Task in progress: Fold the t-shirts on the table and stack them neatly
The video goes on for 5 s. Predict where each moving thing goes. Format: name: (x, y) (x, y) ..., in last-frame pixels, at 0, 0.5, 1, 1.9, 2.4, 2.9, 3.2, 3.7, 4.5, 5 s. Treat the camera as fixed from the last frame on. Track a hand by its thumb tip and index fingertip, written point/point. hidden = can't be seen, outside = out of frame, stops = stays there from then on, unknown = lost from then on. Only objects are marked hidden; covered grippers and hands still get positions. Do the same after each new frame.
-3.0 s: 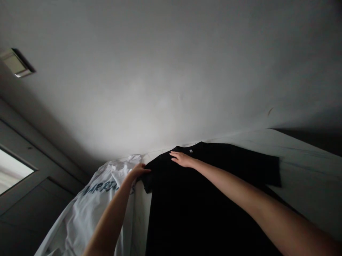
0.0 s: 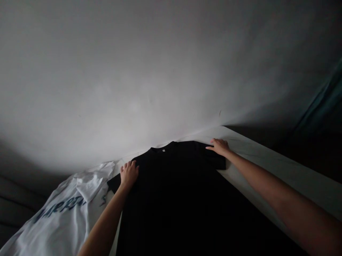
black t-shirt: (179, 199) (178, 192) (178, 205) (184, 233) (188, 233) (176, 208) (173, 210) (197, 214) (192, 202) (196, 208)
left hand: (137, 166)/(136, 162) (141, 154)/(142, 154) (156, 163)/(151, 157) outside outside (122, 214)/(117, 210) (122, 243)/(121, 224) unknown
right hand: (207, 146)/(211, 144) (182, 143)/(182, 143) (167, 161)/(169, 154) outside/(268, 232) (140, 215)/(139, 209) (122, 177)/(115, 173) (118, 178)/(112, 180) (153, 147)/(150, 148) (162, 156)/(166, 159) (171, 161)/(173, 156)

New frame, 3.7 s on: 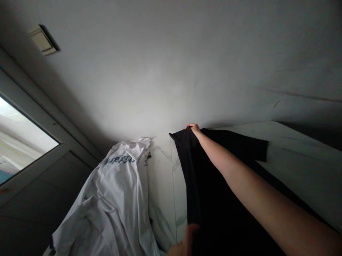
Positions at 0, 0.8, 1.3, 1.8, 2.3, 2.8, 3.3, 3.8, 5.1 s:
black t-shirt: (224, 196) (219, 184) (223, 189) (235, 209) (243, 212) (255, 228) (250, 219) (252, 222) (228, 210)
right hand: (187, 129)/(184, 130) (194, 139)/(198, 143) (203, 146)/(206, 142) (200, 170)/(200, 164) (207, 221)/(205, 207) (229, 254)/(219, 246) outside/(223, 252) outside/(220, 250) (190, 175)/(186, 163)

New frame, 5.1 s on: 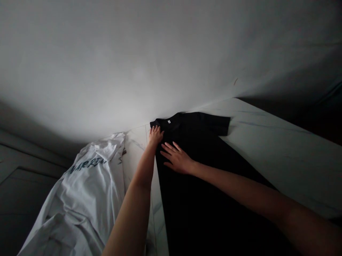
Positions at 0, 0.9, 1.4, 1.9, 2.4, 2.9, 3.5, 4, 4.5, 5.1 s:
black t-shirt: (200, 185) (187, 161) (186, 160) (186, 162) (193, 162) (196, 168) (199, 183) (204, 190) (194, 176) (183, 162)
left hand: (162, 132)/(159, 126) (150, 124)/(149, 122) (150, 123)/(151, 122) (159, 121)/(158, 119) (200, 127)/(200, 123) (181, 118)/(179, 119) (178, 123)/(178, 122) (177, 122)/(177, 121) unknown
right hand: (165, 164)/(161, 153) (165, 125)/(169, 122) (170, 126)/(172, 124) (192, 125)/(194, 120) (218, 117)/(222, 116) (193, 136)/(192, 127) (258, 183)/(251, 176) (274, 202)/(261, 198) (208, 138)/(203, 139) (194, 122)/(192, 122)

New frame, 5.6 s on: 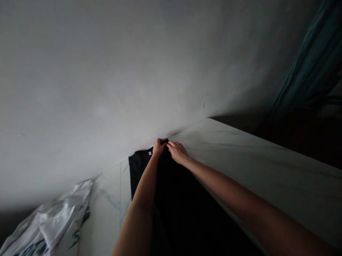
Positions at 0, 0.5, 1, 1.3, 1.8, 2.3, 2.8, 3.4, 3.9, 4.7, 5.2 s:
black t-shirt: (176, 210) (174, 209) (177, 219) (180, 236) outside outside outside outside outside (177, 225) (177, 210)
left hand: (165, 143)/(164, 140) (157, 161)/(150, 160) (150, 166)/(148, 166) (156, 176)/(157, 170) (223, 245)/(229, 233) (235, 243)/(235, 234) (208, 209)/(211, 201) (186, 206)/(191, 203) (156, 172)/(149, 167) (148, 167)/(147, 164) (164, 168)/(160, 158)
right hand: (170, 150)/(167, 146) (163, 149)/(162, 143) (159, 152)/(161, 144) (170, 172)/(169, 159) outside outside outside outside (184, 188)/(178, 176) (169, 182)/(168, 168) (161, 151)/(160, 144)

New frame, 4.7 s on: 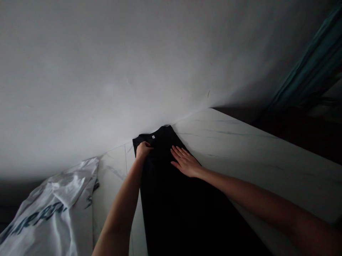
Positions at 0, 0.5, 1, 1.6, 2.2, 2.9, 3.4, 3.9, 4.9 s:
black t-shirt: (176, 196) (176, 186) (175, 188) (187, 225) (186, 222) (183, 209) (179, 200) (178, 196) (174, 182)
left hand: (151, 149)/(150, 147) (167, 150)/(162, 141) (168, 162)/(165, 151) (177, 226)/(178, 205) (164, 156)/(167, 155) (152, 149)/(150, 147) (149, 146)/(149, 145) (167, 151)/(162, 142) (169, 153)/(164, 144)
right hand: (171, 161)/(170, 151) (163, 136)/(163, 129) (158, 145)/(154, 140) (202, 219)/(185, 199) (179, 163)/(173, 159) (170, 154)/(165, 149) (163, 162)/(161, 151) (173, 145)/(170, 140) (165, 133)/(164, 130)

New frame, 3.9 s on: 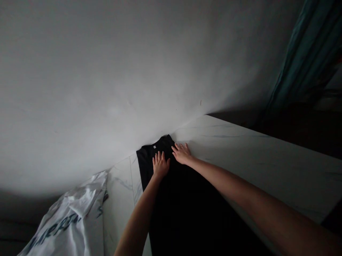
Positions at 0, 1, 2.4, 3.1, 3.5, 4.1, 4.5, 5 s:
black t-shirt: (182, 203) (177, 189) (177, 186) (181, 204) (191, 225) (195, 238) (174, 201) (165, 166)
left hand: (168, 159)/(162, 151) (170, 161)/(165, 152) (169, 135)/(167, 135) (178, 145)/(177, 140) (184, 173)/(180, 158) outside (142, 245)/(151, 236) (139, 145)/(141, 148)
right hand: (172, 152)/(170, 148) (165, 142)/(164, 139) (190, 158)/(184, 157) (195, 212)/(183, 189) outside/(213, 237) outside (211, 185)/(207, 185) (166, 135)/(167, 136)

